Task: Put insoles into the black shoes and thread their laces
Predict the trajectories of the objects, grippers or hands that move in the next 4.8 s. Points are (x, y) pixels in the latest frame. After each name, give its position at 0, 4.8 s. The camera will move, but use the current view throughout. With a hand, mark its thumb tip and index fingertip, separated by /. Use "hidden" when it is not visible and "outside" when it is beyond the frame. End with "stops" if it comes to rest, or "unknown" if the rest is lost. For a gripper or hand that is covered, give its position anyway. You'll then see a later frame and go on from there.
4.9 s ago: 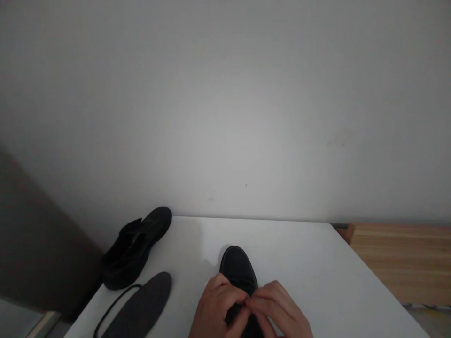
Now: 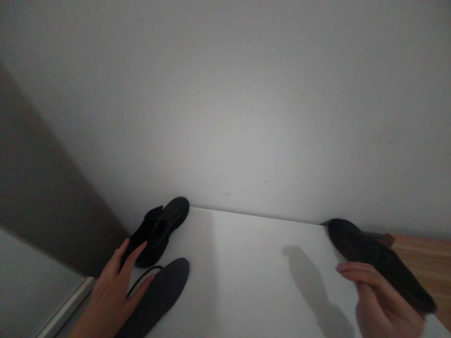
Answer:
black shoe: (375, 262) (383, 274)
black shoe: (156, 234) (260, 304)
left hand: (148, 269)/(143, 246) (253, 284)/(264, 277)

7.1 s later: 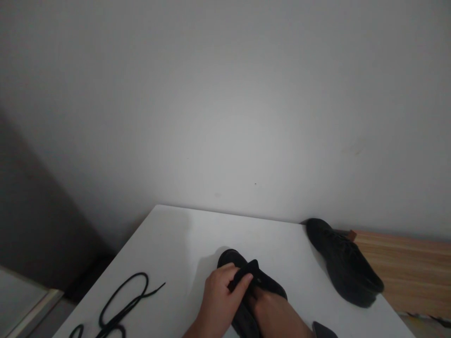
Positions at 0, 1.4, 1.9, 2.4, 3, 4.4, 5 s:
black shoe: (250, 292) (260, 302) (261, 302) (258, 300) (243, 301) stops
black shoelace: (122, 312) (122, 312) (122, 312) (122, 312) (122, 312) (120, 319) (119, 321)
left hand: (248, 273)/(243, 295) (251, 272)/(245, 294) (252, 273)/(246, 295) (263, 318)/(252, 275) (226, 325)/(240, 275) (122, 307)/(117, 299) (118, 317)/(118, 324)

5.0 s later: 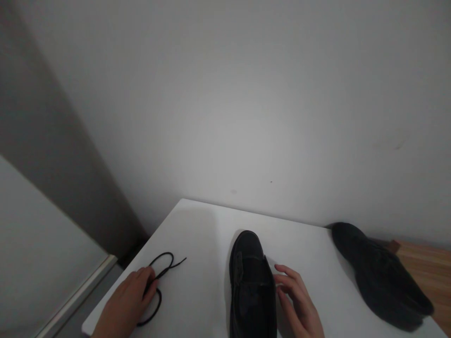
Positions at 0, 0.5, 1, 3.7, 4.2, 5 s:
black shoelace: (156, 282) (164, 280) (178, 287) (286, 276) (252, 242) (252, 240)
left hand: (155, 280)/(154, 285) (169, 272)/(165, 276) (181, 277)/(182, 283) (143, 246)/(143, 249) (141, 212)/(141, 215) (228, 230)/(231, 227)

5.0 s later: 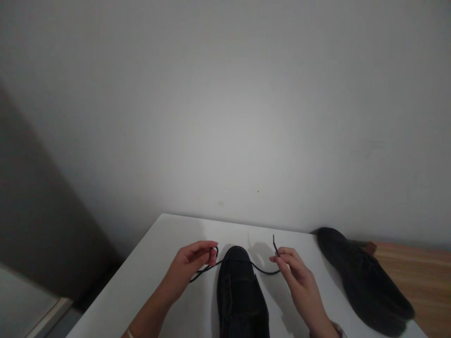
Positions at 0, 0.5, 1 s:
left hand: (214, 253)/(217, 246) (218, 270)/(225, 270) (219, 275)/(224, 281)
right hand: (276, 259)/(270, 260) (268, 266)/(266, 266) (263, 268)/(262, 273)

